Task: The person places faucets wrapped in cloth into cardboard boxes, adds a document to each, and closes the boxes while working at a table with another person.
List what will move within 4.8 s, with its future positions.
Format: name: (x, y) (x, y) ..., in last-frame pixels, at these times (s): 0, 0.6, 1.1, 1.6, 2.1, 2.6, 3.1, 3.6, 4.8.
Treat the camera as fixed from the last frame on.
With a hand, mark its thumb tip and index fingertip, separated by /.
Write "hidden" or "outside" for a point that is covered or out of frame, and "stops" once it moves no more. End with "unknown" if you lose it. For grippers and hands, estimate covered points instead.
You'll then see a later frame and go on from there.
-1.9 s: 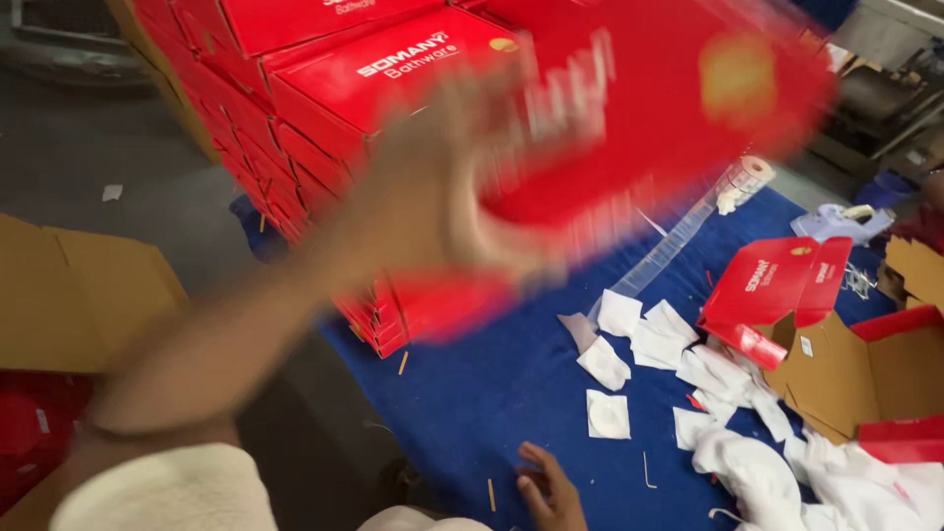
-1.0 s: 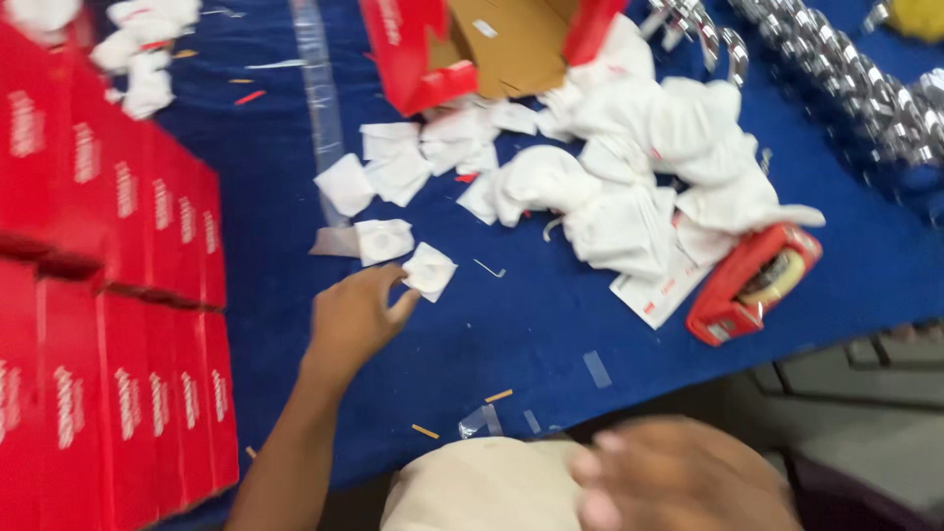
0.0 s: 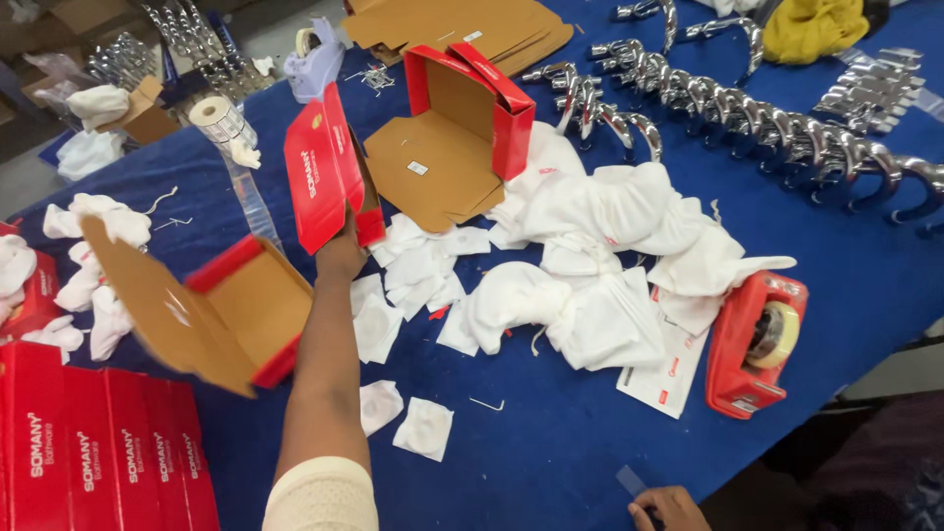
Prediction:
empty red cardboard box: (332, 170) (380, 357) (280, 196) (277, 179) stops
red Somany cardboard box: (229, 313) (229, 313) (229, 313) (183, 357) (216, 363) (355, 480) outside stops
white printed card: (664, 372) (664, 372) (664, 372) (664, 372) (664, 372) (615, 389) (629, 466) outside outside
small white packet: hidden hidden hidden hidden hidden hidden hidden (296, 422) outside
left hand: (365, 241)/(345, 201) (390, 465)/(369, 454) outside (291, 330)/(253, 327) (312, 337)/(295, 335) outside (335, 487)/(336, 478) (311, 426)/(291, 408) outside
right hand: (622, 495)/(632, 492) (489, 456)/(481, 416) (319, 295)/(263, 248) outside/(483, 483) outside/(591, 499) (627, 398)/(637, 402) (663, 441)/(664, 422) outside (503, 452)/(481, 409)

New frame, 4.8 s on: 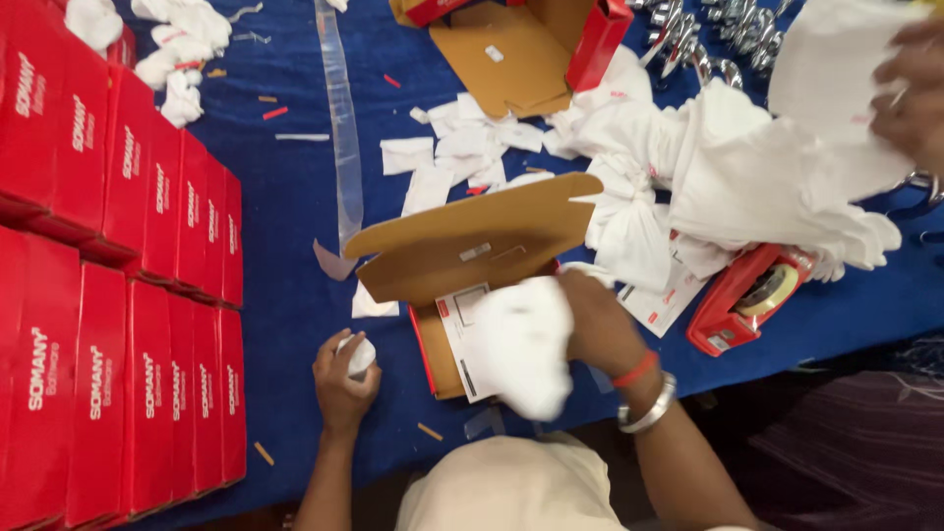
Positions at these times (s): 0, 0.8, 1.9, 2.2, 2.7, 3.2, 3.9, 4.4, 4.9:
red Somany cardboard box: (472, 302) (489, 311) (460, 309) (461, 312) (466, 310) (475, 309) (513, 297) (520, 287) (525, 319)
faucet wrapped in white cloth: (522, 342) (492, 324) hidden hidden hidden hidden hidden hidden hidden
left hand: (367, 361)/(358, 334) (428, 315)/(422, 290) (383, 340)/(371, 328) (382, 337)/(360, 304) (381, 366)/(373, 308) (394, 365)/(381, 321) (413, 362)/(406, 330) (414, 366)/(405, 333) (437, 387)/(426, 357)
right hand: (555, 306)/(548, 266) (555, 354)/(554, 332) (566, 301)/(573, 283) (556, 304)/(556, 250) (571, 331)/(568, 268) (573, 329)/(572, 275) (594, 323)/(592, 284) (592, 324)/(593, 280) (591, 353)/(596, 324)

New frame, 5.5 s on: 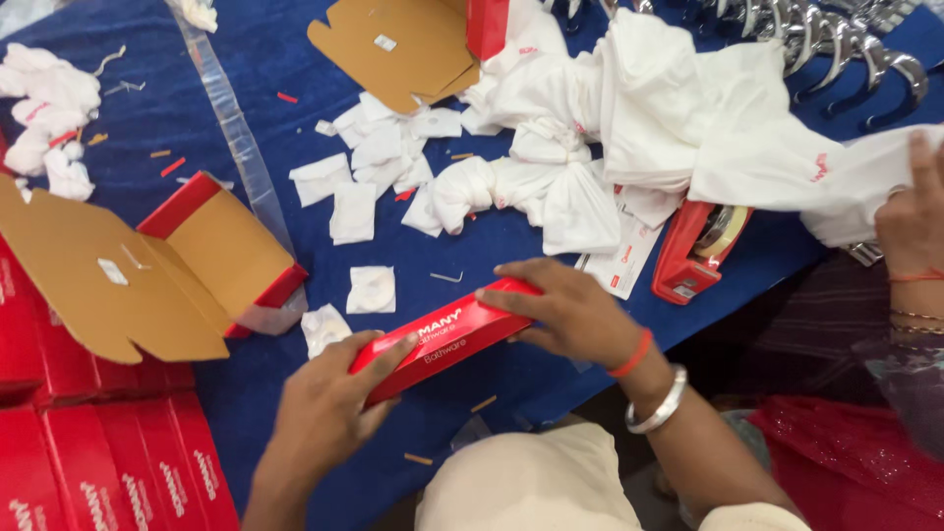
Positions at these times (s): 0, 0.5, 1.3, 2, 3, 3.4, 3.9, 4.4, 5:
red Somany cardboard box: (443, 339) (448, 322) (450, 324) (479, 322) (446, 322) (402, 410) hidden outside outside
piece of clear tape: hidden hidden (687, 288) (535, 369) (469, 317) hidden hidden hidden hidden
left hand: (392, 392)/(408, 333) (417, 374)/(448, 320) (425, 378)/(451, 319) (440, 372)/(456, 344) (446, 312)/(441, 296) (422, 439)/(409, 362) unknown
right hand: (513, 336)/(483, 294) (619, 301)/(641, 287) (703, 290)/(686, 293) (561, 345)/(543, 354) (470, 325)/(467, 328) (398, 345)/(394, 337) (396, 362)/(394, 354) (387, 378)/(383, 367) (378, 399)/(374, 387)

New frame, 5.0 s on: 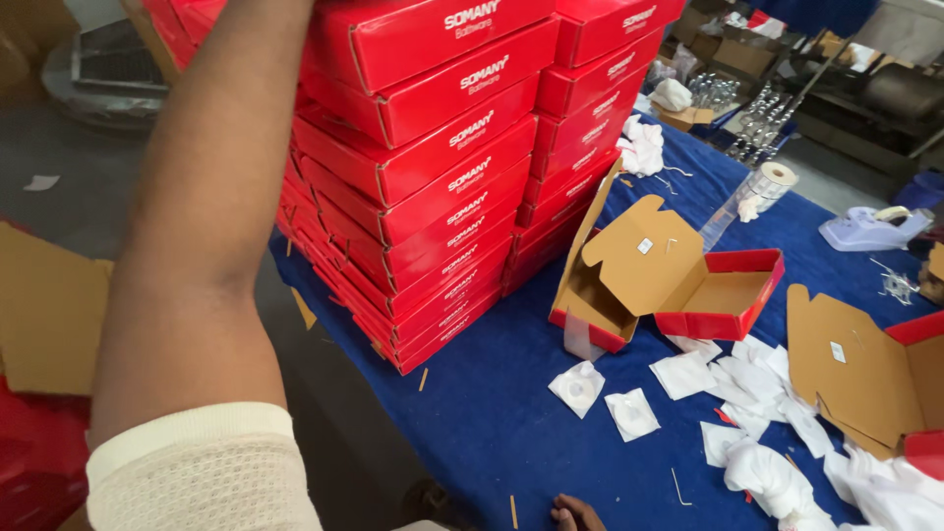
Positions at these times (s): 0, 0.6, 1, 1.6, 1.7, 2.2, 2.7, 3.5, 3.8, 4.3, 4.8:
red Somany cardboard box: (435, 27) (402, 21) (361, 14) hidden hidden hidden hidden hidden hidden hidden hidden
red Somany cardboard box: (590, 299) (590, 299) (590, 299) (590, 299) (590, 299) (590, 299) (660, 233) (660, 242) stops
open red cardboard box: (701, 288) (701, 288) (701, 288) (701, 288) (701, 288) (730, 293) (742, 296) (742, 252) stops
pile of small white packets: (745, 383) (745, 383) (745, 383) (745, 383) (745, 383) (745, 383) (745, 383) (726, 396) (705, 411) (714, 412) (735, 425)
left hand: (475, 26)/outside (605, 58)/(583, 23) (585, 80)/(560, 44) (655, 246)/(640, 211) (656, 326)/(639, 282) (659, 350)/(682, 329) (679, 291)/(694, 287) (710, 334)/(720, 337) (787, 359)/(795, 344) (761, 384)/(771, 375) (843, 417)/(844, 394)
right hand: (557, 484)/(557, 473) (557, 490)/(558, 485) (566, 486)/(565, 478) (569, 489)/(566, 484) (574, 490)/(570, 484) (587, 507)/(583, 501) (590, 396)/(602, 377) (764, 389)/(789, 390) (748, 410)/(764, 399) (849, 463)/(853, 457) (806, 427)/(806, 418)

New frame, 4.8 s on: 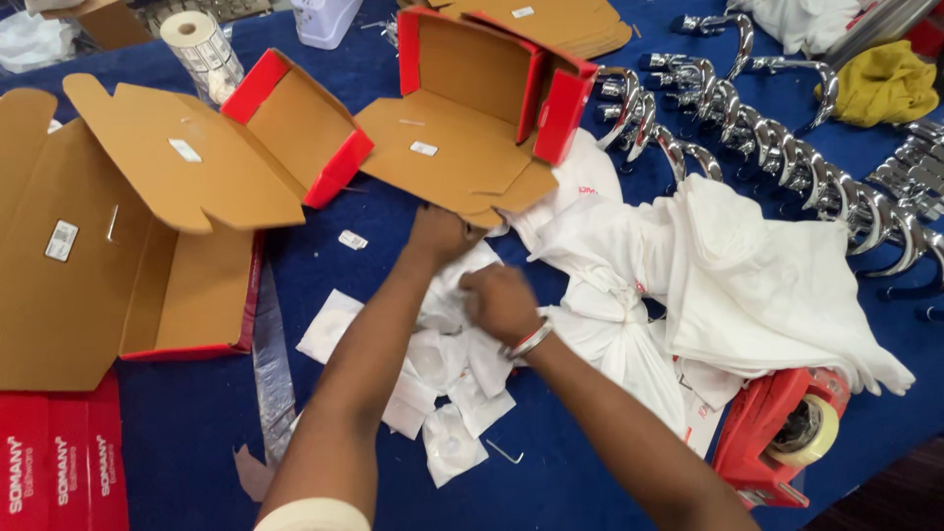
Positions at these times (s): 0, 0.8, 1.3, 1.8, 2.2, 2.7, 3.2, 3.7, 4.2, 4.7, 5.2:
red Somany cardboard box: (170, 288) (170, 288) (170, 288) (170, 288) (170, 321) (130, 433) outside outside outside outside outside
white printed card: (670, 461) (670, 461) (670, 461) (670, 461) (670, 461) (670, 461) (670, 461) (670, 461) (670, 461) (671, 489) outside
pile of small white packets: (443, 339) (386, 422) (473, 450) (473, 454) (444, 452) (437, 474) hidden hidden hidden outside outside
left hand: (488, 224)/(471, 200) (333, 366)/(327, 340) (418, 394)/(386, 363) (425, 396)/(390, 367) (261, 377)/(201, 355) (184, 499)/(185, 508) outside outside outside outside/(339, 507) outside
right hand: (471, 297)/(464, 287) outside/(407, 483) outside/(495, 510) outside/(546, 493) outside outside/(412, 485) (423, 519)/(453, 443) (416, 446)/(432, 395) (613, 515)/(629, 489) (637, 490)/(649, 493) outside/(686, 530)

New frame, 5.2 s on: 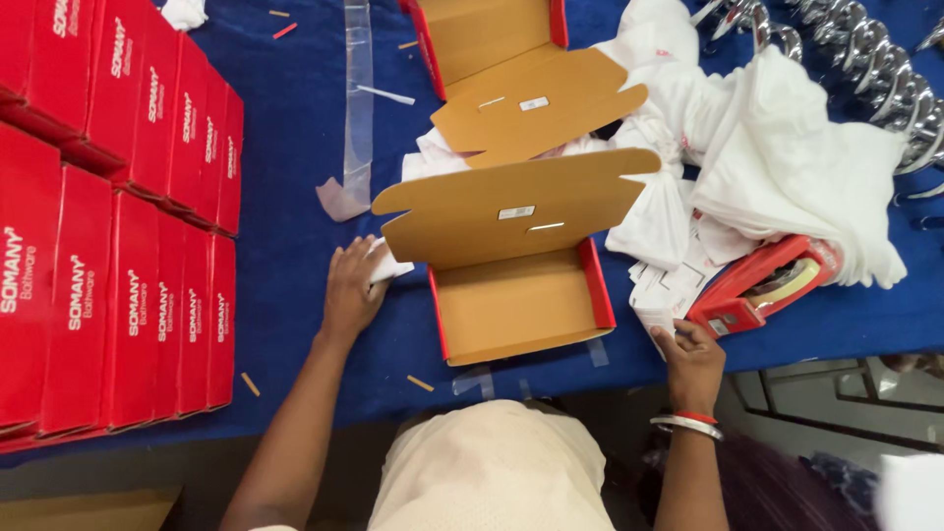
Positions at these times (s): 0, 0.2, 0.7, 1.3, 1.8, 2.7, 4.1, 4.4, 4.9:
red Somany cardboard box: (516, 283) (516, 283) (516, 283) (516, 283) (516, 283) (488, 275) (490, 278) (488, 275) (514, 276)
white printed card: (659, 307) (671, 316) (534, 293) (523, 313) (523, 313) (523, 313) hidden hidden hidden
faucet wrapped in white cloth: (649, 214) (649, 214) (649, 214) (650, 181) (489, 284) (478, 286) hidden hidden hidden
small white packet: (383, 263) (339, 235) (302, 302) (353, 291) (333, 299) hidden hidden hidden hidden
left hand: (388, 278)/(383, 246) (349, 247)/(342, 235) (318, 308)/(289, 282) (359, 307)/(348, 277) (349, 310)/(331, 283) (381, 230)/(367, 221) (384, 300)/(377, 256) (387, 305)/(378, 266) (427, 311)/(451, 258)
right hand: (656, 334)/(669, 328) (685, 311)/(686, 305) (493, 366)/(496, 337) (648, 225)/(677, 219) (515, 277)/(505, 262) (583, 214)/(595, 198) (593, 269)/(591, 232) (586, 272)/(588, 239) (565, 293)/(571, 244)

